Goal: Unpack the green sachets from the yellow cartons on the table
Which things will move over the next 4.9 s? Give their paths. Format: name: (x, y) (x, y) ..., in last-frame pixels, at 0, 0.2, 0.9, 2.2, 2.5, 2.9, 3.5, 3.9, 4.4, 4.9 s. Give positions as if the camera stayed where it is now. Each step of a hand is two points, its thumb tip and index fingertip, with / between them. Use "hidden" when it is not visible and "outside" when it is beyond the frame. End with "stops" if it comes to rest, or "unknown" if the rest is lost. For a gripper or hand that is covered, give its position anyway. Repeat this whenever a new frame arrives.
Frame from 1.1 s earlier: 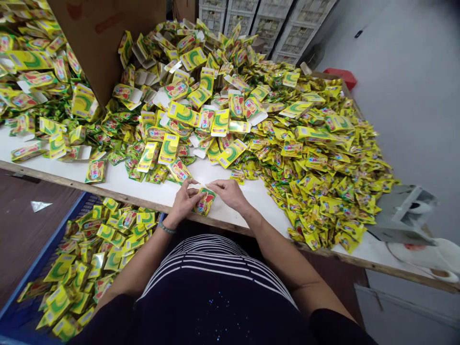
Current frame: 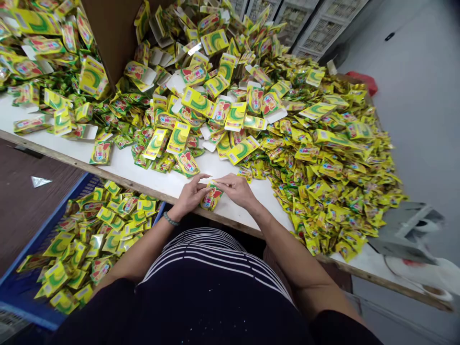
yellow carton: (211, 197) (210, 197) (146, 200) hidden hidden hidden hidden hidden hidden hidden
yellow carton: (188, 164) (188, 164) (188, 164) (193, 181) (213, 192) (214, 192) (212, 193) (213, 195) (209, 194) (205, 194)
green sachet bunch: hidden hidden hidden (219, 163) (228, 184) (226, 182) (224, 180) hidden hidden hidden
small yellow sachet: hidden hidden hidden hidden hidden (243, 176) (241, 176) (224, 180) (216, 180) hidden
left hand: (212, 189)/(210, 178) (212, 189)/(210, 178) (151, 190)/(148, 186) (196, 176)/(193, 172) (222, 186)/(218, 183) (225, 183)/(217, 182) (221, 184)/(215, 183) (222, 186)/(218, 182) (215, 188)/(213, 182) (211, 188)/(209, 180)
right hand: (214, 183)/(208, 182) (215, 184)/(209, 183) (197, 164)/(200, 164) (214, 166)/(216, 165) (225, 188)/(228, 187) (242, 175)/(246, 177) (234, 176)/(243, 180) (223, 180)/(228, 184) (218, 178)/(220, 182) (209, 182)/(209, 190)

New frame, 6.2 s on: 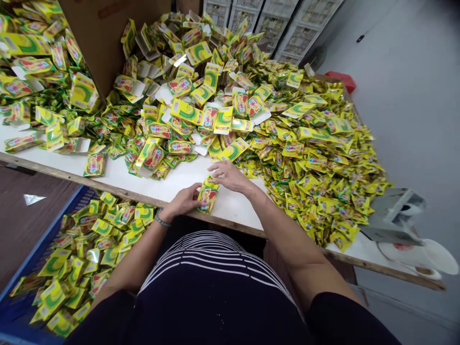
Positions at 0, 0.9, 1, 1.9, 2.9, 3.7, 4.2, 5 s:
yellow carton: (208, 196) (206, 201) (207, 200) (212, 196) (217, 197) (208, 197) stops
left hand: (209, 205)/(209, 188) (212, 198)/(206, 196) (211, 199)/(205, 196) (215, 191)/(211, 188) (226, 195)/(222, 187) (218, 195)/(215, 187) (212, 187)/(208, 178) (214, 189)/(207, 181)

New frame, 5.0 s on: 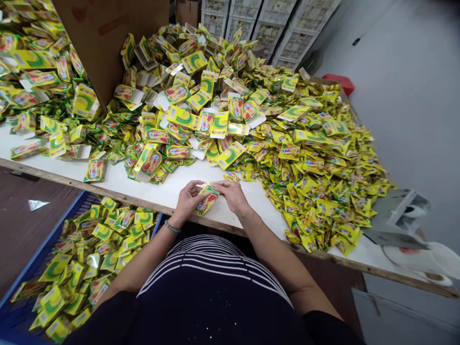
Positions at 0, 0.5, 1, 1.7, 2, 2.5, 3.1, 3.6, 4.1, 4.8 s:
yellow carton: (206, 199) (203, 202) (157, 204) hidden hidden hidden hidden hidden hidden hidden
yellow carton: (230, 154) (230, 154) (230, 154) (230, 154) (230, 154) (230, 154) (230, 154) (230, 154) (209, 156) (217, 191)
green and yellow sachet bunch: hidden hidden hidden (230, 177) (233, 176) (225, 179) (222, 175) (227, 178) (243, 166) (230, 179)
left hand: (210, 193)/(204, 184) (208, 190)/(206, 185) (167, 198)/(162, 193) (226, 176)/(220, 171) (223, 186)/(225, 181) (221, 182)/(213, 176) (222, 181)/(213, 177) (223, 179)/(214, 175) (215, 175)/(214, 167) (224, 184)/(220, 184)
right hand: (210, 184)/(209, 185) (210, 194)/(205, 186) (231, 173)/(226, 170) (234, 172)/(230, 169) (239, 170)/(235, 167) (229, 173)/(227, 172) (227, 173)/(229, 177) (223, 178)/(224, 174) (238, 166)/(238, 165) (226, 182)/(223, 179)

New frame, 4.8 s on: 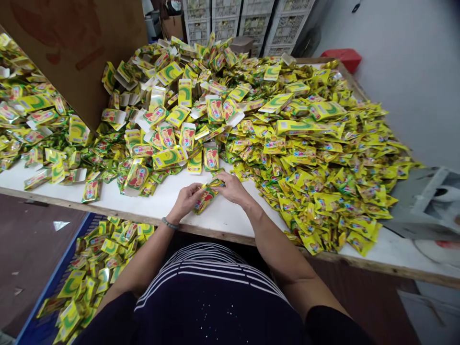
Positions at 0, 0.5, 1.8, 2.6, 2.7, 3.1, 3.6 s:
yellow carton: (204, 198) (186, 210) (150, 219) (149, 225) (151, 224) (144, 227) (146, 226)
green and yellow sachet bunch: (216, 184) (207, 188) hidden hidden hidden hidden hidden
left hand: (207, 191)/(207, 190) (209, 200)/(205, 194) (196, 199)/(191, 188) (194, 207)/(188, 197) (194, 207)/(189, 197) stops
right hand: (212, 188)/(210, 185) (206, 187)/(206, 186) (201, 194)/(201, 184) (193, 198)/(191, 200) (194, 195)/(192, 198) (194, 200)/(194, 201) (192, 201)/(187, 202)

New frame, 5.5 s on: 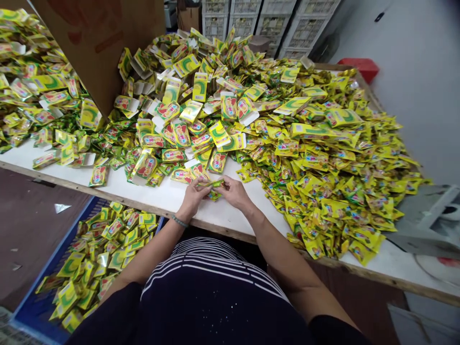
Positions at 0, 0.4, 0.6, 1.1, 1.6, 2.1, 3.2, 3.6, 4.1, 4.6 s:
yellow carton: (199, 172) (199, 172) (197, 176) (205, 182) (209, 190) (210, 194) (206, 198) (205, 202) (202, 194) (200, 198)
green and yellow sachet bunch: (212, 186) (218, 182) (220, 181) (231, 171) (227, 177) (222, 179) (215, 183) hidden hidden hidden
left hand: (214, 187)/(207, 182) (205, 182)/(201, 181) (197, 170)/(188, 176) (208, 185)/(203, 177) (209, 187)/(205, 183) (216, 194)/(213, 187) (215, 194)/(214, 187) (216, 197)/(214, 189) (205, 182)/(198, 174) (206, 186)/(197, 179)

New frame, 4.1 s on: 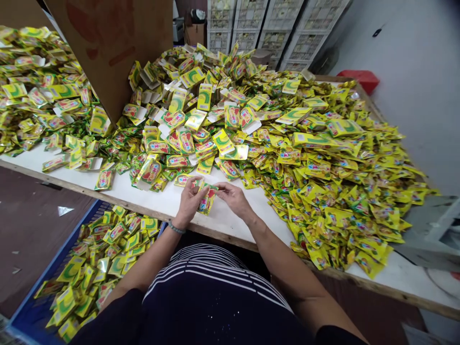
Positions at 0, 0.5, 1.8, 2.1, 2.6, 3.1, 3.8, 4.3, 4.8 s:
yellow carton: (206, 199) (204, 203) (196, 215) hidden hidden hidden hidden hidden hidden
yellow carton: (183, 180) (183, 180) (183, 180) (183, 180) (183, 180) (183, 180) (183, 180) (183, 180) (191, 189)
small yellow sachet: hidden hidden hidden (248, 177) (223, 193) (223, 192) (223, 187) (221, 191) (225, 188)
left hand: (209, 187)/(202, 179) (209, 192)/(200, 184) (201, 199)/(195, 189) (152, 220)/(152, 215) (173, 176)/(171, 174) (175, 179)/(177, 176) (215, 190)/(209, 185) (216, 193)/(208, 184) (188, 199)/(195, 184)
right hand: (213, 190)/(212, 186) (212, 192)/(206, 190) (201, 203)/(195, 198) (245, 179)/(244, 175) (221, 195)/(226, 185) (221, 191)/(223, 189) (220, 183)/(221, 182) (216, 190)/(218, 184) (222, 186)/(224, 183)

